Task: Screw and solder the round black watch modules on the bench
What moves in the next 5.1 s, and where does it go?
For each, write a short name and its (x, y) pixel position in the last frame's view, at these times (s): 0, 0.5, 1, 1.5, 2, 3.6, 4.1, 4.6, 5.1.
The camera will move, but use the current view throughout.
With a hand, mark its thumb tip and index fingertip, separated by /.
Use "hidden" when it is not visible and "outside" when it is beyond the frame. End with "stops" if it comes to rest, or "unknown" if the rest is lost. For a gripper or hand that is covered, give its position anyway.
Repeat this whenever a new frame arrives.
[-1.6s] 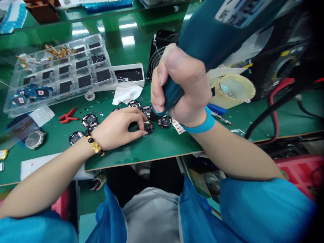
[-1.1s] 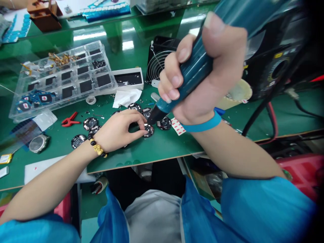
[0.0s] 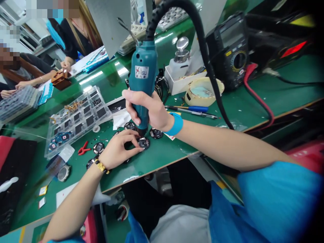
teal electric screwdriver: (142, 84) (144, 88) (143, 89) (126, 97) (151, 76) (155, 81) (158, 71) (162, 50) (155, 62)
left hand: (143, 149)/(138, 151) (144, 149)/(139, 150) (144, 149)/(139, 150) (143, 148)/(139, 149) (143, 149)/(139, 151) (96, 215)/(90, 224) (103, 201)/(102, 202) (147, 158)/(149, 149) (155, 142)/(152, 133)
right hand: (121, 89)/(136, 111) (124, 93)/(137, 114) (125, 93)/(136, 115) (102, 119)/(126, 127) (130, 67)/(137, 103) (149, 53)/(150, 77) (146, 45)/(146, 70) (138, 37)/(144, 81) (132, 59)/(142, 85)

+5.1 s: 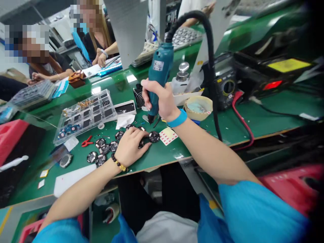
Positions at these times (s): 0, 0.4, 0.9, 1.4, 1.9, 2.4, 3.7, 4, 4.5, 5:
teal electric screwdriver: (158, 80) (163, 73) (156, 82) (146, 89) (144, 93) (141, 94) (155, 85) (160, 82) (150, 89) (147, 91)
round black watch module: (154, 137) (149, 140) (146, 140) (147, 139) stops
left hand: (151, 143)/(150, 135) (152, 145)/(152, 142) (149, 144)/(150, 136) (151, 145)/(150, 140) (151, 145)/(149, 140) (151, 145)/(150, 139) (146, 138)/(141, 142) (145, 136)/(141, 139) (146, 143)/(147, 146) (146, 144)/(146, 146)
right hand: (142, 76)/(146, 94) (147, 72)/(153, 90) (140, 77)/(145, 94) (131, 92)/(141, 107) (128, 95)/(140, 109) (125, 97)/(139, 116) (140, 84)/(148, 97) (145, 77)/(153, 91) (134, 87)/(140, 107) (131, 90)/(140, 109)

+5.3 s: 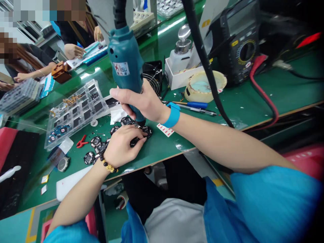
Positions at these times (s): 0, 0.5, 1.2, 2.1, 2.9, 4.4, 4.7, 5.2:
teal electric screwdriver: (128, 74) (141, 58) (157, 51) (133, 66) (125, 73) (143, 60) (136, 63) (146, 53)
left hand: (145, 139)/(145, 142) (146, 137)/(147, 140) (137, 127)/(136, 130) (145, 139)/(146, 142) (144, 139)/(146, 142) (143, 137)/(143, 139) (142, 135)/(143, 137) (148, 139)/(150, 137)
right hand: (103, 86)/(129, 106) (112, 61)/(132, 93) (146, 9)/(142, 64) (104, 70)/(129, 98) (103, 86)/(132, 109) (116, 45)/(131, 80) (113, 67)/(129, 87) (120, 35)/(133, 80)

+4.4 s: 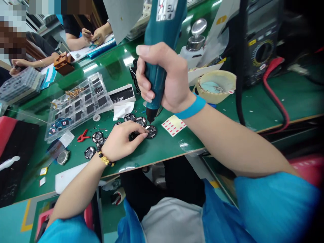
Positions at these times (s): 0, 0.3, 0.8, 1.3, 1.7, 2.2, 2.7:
teal electric screwdriver: (159, 51) (151, 53) (165, 42) (168, 33) (165, 35) (161, 42) (163, 42)
left hand: (147, 135)/(147, 137) (146, 133)/(147, 134) (153, 137)/(154, 136) (154, 138)/(157, 137) (155, 137)/(156, 140) (155, 135)/(154, 137) (154, 137)/(154, 137)
right hand: (133, 30)/(142, 73) (127, 55)/(139, 81) (140, 17)/(144, 72) (139, 8)/(147, 72) (135, 20)/(146, 72) (132, 28)/(144, 76) (136, 27)/(145, 74)

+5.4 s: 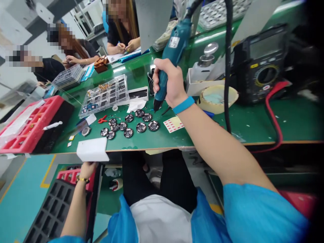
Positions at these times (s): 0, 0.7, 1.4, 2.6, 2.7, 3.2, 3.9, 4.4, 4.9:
teal electric screwdriver: (171, 59) (169, 65) (170, 64) (156, 76) (156, 76) (157, 77) (158, 74) (162, 69) (158, 73)
left hand: (104, 162)/(102, 164) (155, 127)/(156, 127) (153, 126)/(154, 128) (110, 160)/(108, 164) (115, 169)/(111, 175) (152, 152)/(157, 135) (149, 120)/(153, 118) (151, 122)/(152, 123) (152, 122)/(153, 122)
right hand: (154, 52)/(157, 75) (155, 47)/(155, 75) (158, 46)/(157, 75) (142, 79)/(150, 87) (141, 79)/(150, 87) (140, 78)/(150, 87) (141, 73)/(152, 87) (147, 68)/(156, 81) (144, 75)/(151, 87)

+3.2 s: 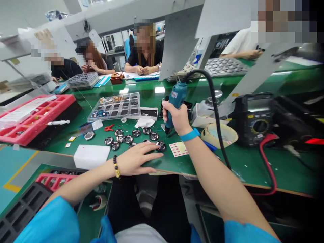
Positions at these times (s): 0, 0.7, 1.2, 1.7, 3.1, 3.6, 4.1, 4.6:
teal electric screwdriver: (175, 105) (177, 103) (182, 101) (179, 103) (177, 102) (174, 102) (183, 102) (178, 101)
left hand: (156, 173)/(163, 156) (156, 139)/(160, 138) (157, 141)/(158, 142) (159, 142)/(159, 141) (159, 142)/(158, 142) (158, 142)/(158, 141) (159, 138)/(158, 138) (159, 141)/(157, 143)
right hand: (161, 102)/(166, 111) (164, 99)/(168, 112) (170, 97)/(173, 108) (166, 101)/(168, 112) (166, 99)/(169, 112) (161, 102)/(166, 116) (178, 91)/(177, 106) (166, 97)/(171, 110)

